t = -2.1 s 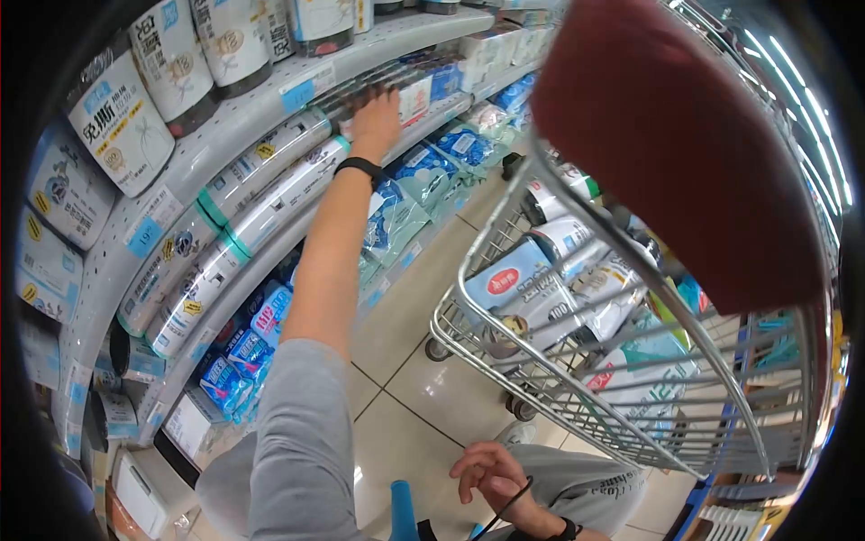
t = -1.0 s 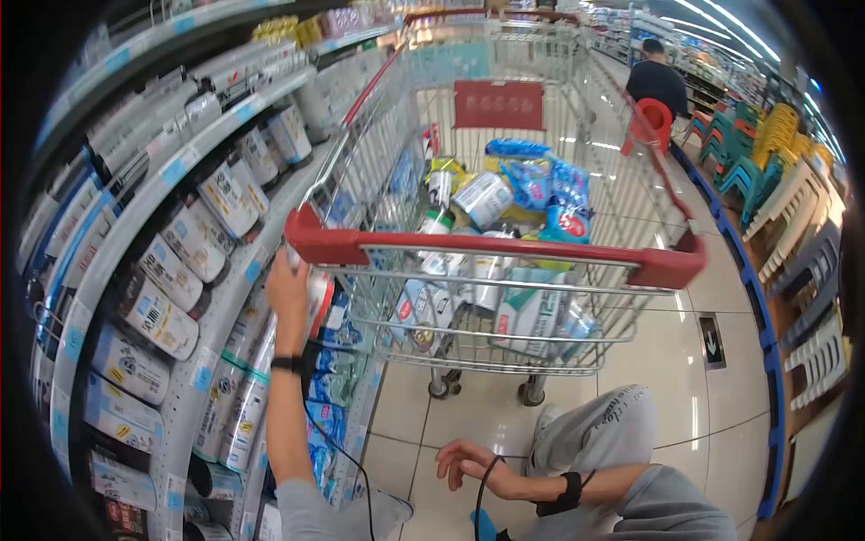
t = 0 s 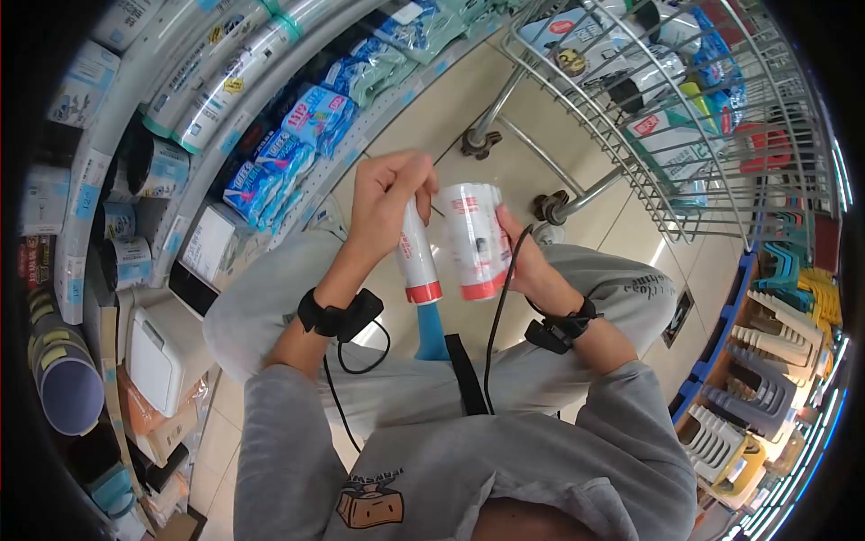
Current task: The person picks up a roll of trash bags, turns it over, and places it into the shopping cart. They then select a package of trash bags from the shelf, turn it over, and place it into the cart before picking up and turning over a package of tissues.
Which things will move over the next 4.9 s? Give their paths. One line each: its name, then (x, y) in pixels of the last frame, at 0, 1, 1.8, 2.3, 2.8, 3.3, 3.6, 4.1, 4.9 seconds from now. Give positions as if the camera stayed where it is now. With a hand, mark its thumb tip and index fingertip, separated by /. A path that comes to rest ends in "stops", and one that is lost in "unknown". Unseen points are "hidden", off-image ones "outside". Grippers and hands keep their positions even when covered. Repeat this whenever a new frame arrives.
white and red pack of trash bag rolls: (418, 252) (477, 193) (429, 181) (429, 165) (459, 172) (464, 168) (461, 167) stops
white and red pack of trash bag rolls: (477, 239) (515, 223) (511, 207) (497, 238) (485, 258) (486, 252) stops
left hand: (425, 162)/(427, 196) (515, 202)/(501, 179) (391, 136)/(417, 155) (386, 132)/(406, 141) (457, 178)/(445, 155) (462, 184)/(462, 165) (460, 183)/(460, 165) (461, 183)/(460, 165) (453, 174)/(458, 169)
right hand: (494, 208)/(460, 211) (541, 198)/(535, 172) (531, 193)/(526, 183) (507, 220)/(505, 200) (495, 235)/(492, 206) (498, 229)/(495, 205) (497, 226)/(495, 204) (496, 226)/(493, 204) (491, 229)/(490, 207)

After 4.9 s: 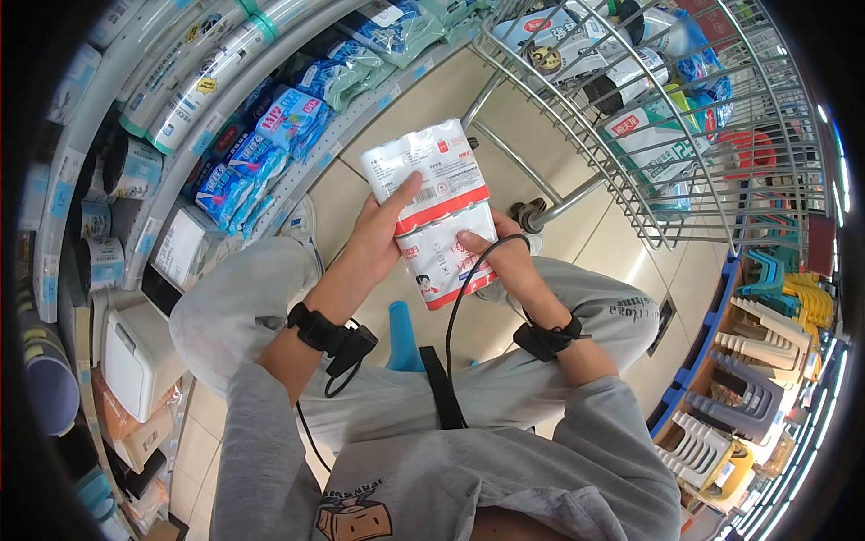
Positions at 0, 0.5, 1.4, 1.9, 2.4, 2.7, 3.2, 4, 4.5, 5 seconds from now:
white and red pack of trash bag rolls: (424, 173) (424, 175) (426, 176) (427, 180) (422, 180) (388, 168) (437, 191) (406, 162) (391, 142) (395, 145)
white and red pack of trash bag rolls: (450, 257) (448, 258) (451, 260) (452, 261) (450, 259) (461, 240) (489, 196) (449, 200) (435, 216) (438, 225)
left hand: (418, 176)/(425, 173) (415, 177)/(424, 175) (439, 210)/(437, 188) (443, 219)/(439, 193) (438, 213)/(436, 193) (411, 190)/(411, 178) (450, 216)/(447, 198) (406, 186)/(425, 183) (377, 158)/(403, 155) (396, 164)/(406, 155)

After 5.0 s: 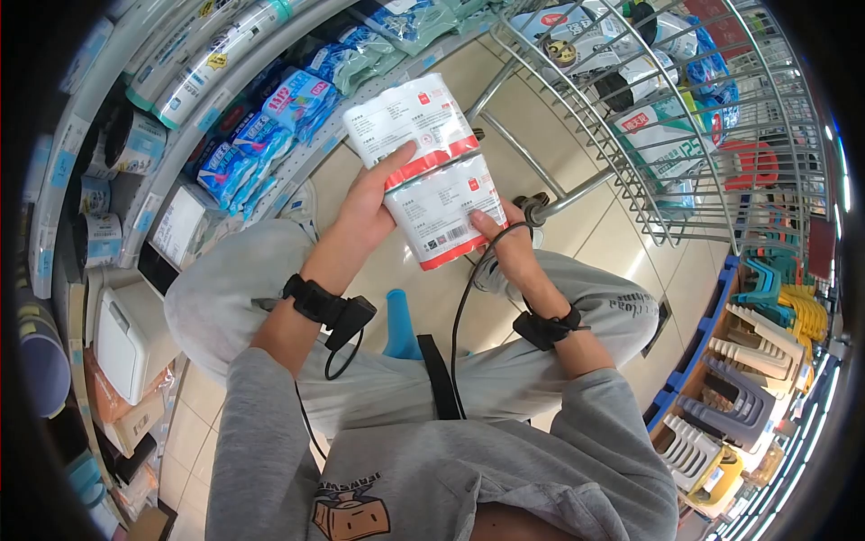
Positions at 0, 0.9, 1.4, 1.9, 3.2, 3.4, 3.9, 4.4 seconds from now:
left hand: (408, 144)/(418, 137) (430, 173)/(431, 151) (435, 180)/(433, 155) (435, 180)/(431, 154) unknown

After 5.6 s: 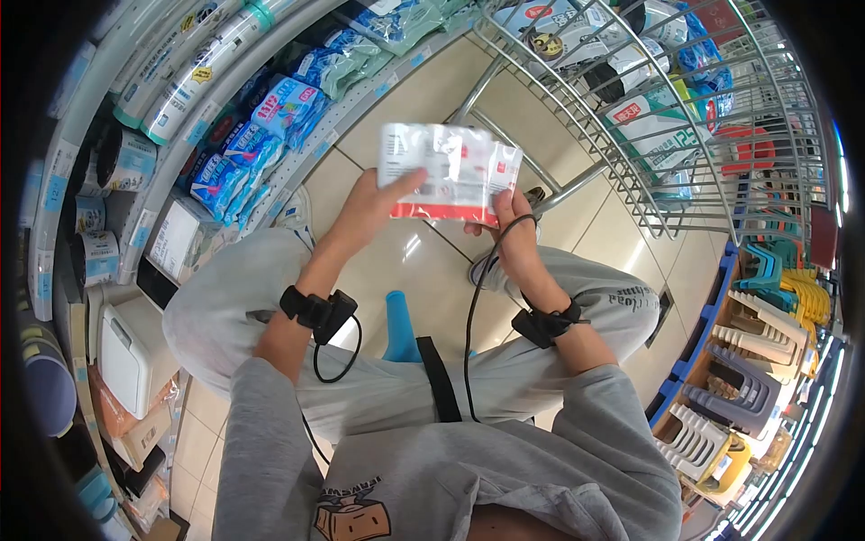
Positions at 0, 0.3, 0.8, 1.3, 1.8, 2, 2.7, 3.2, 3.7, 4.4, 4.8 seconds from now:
white and red pack of trash bag rolls: (435, 173) (447, 173) (461, 195) (457, 200) stops
white and red pack of trash bag rolls: (504, 172) (504, 167) hidden hidden hidden hidden hidden hidden hidden (457, 167) (457, 166)
left hand: (415, 172)/(420, 173) (438, 180)/(431, 158) (442, 182)/(430, 167) (410, 163)/(428, 176) (409, 163)/(425, 181) (410, 163)/(426, 179) (406, 163)/(425, 178) (408, 171)/(424, 175) (452, 205)/(428, 171) (456, 226)/(432, 173) (453, 222)/(433, 171)
right hand: (499, 188)/(479, 188) (504, 184)/(472, 188) (481, 193)/(470, 186) (474, 195)/(466, 189) unknown

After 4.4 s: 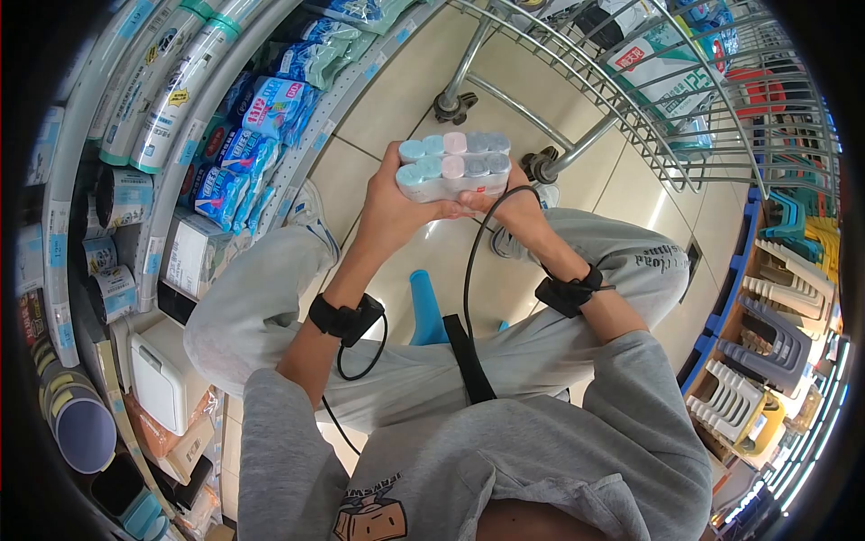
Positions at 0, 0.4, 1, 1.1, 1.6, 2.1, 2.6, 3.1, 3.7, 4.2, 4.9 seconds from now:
white and red pack of trash bag rolls: (453, 176) (453, 181) (452, 190) (451, 195) (465, 188) (466, 205) (453, 184) (422, 183) stops
white and red pack of trash bag rolls: (454, 145) (454, 144) (448, 146) (446, 148) (467, 141) (457, 162) (456, 170) (455, 180) stops
left hand: (461, 208)/(428, 155) (458, 205)/(428, 153) (461, 194)/(427, 158) (458, 187)/(425, 159) (461, 214)/(440, 121) (454, 240)/(473, 162) (459, 217)/(436, 131) (450, 191)/(421, 140) (410, 166)/(416, 150) (417, 166)/(420, 151) (419, 166)/(422, 151)
right hand: (461, 198)/(471, 148) (462, 199)/(469, 154) (465, 189)/(469, 156) (463, 190)/(466, 158) (474, 169)/(474, 161) (453, 194)/(464, 181) (486, 167)/(467, 169) (489, 173)/(470, 143) (473, 187)/(464, 147) stops

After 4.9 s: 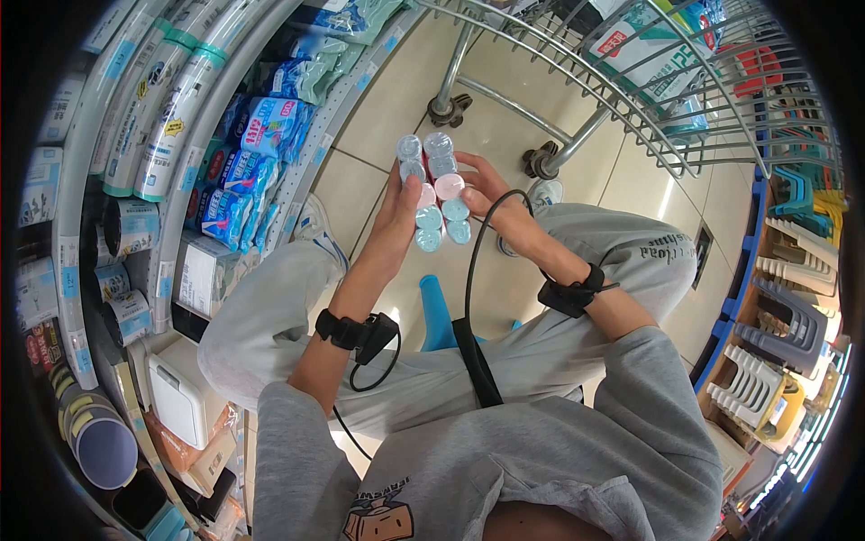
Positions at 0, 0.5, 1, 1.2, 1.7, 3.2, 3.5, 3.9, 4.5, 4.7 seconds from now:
white and red pack of trash bag rolls: (420, 193) (422, 194) (422, 197) (417, 200) (398, 219) (409, 152) (406, 161) stops
white and red pack of trash bag rolls: (449, 188) (451, 188) (453, 192) (449, 197) (452, 219) (458, 178) stops
left hand: (407, 176)/(413, 160) (411, 182)/(409, 157) (438, 196)/(414, 155) (436, 202)/(418, 160) (413, 226)/(436, 170) (426, 174)/(423, 165) (445, 191)/(429, 172) (442, 192)/(428, 172) (440, 190)/(426, 174) (438, 182)/(426, 167)
right hand: (463, 191)/(452, 157) (466, 192)/(453, 154) (468, 187)/(452, 153) (463, 192)/(456, 152) (469, 208)/(444, 186) (463, 187)/(456, 166) (460, 192)/(458, 167) stops

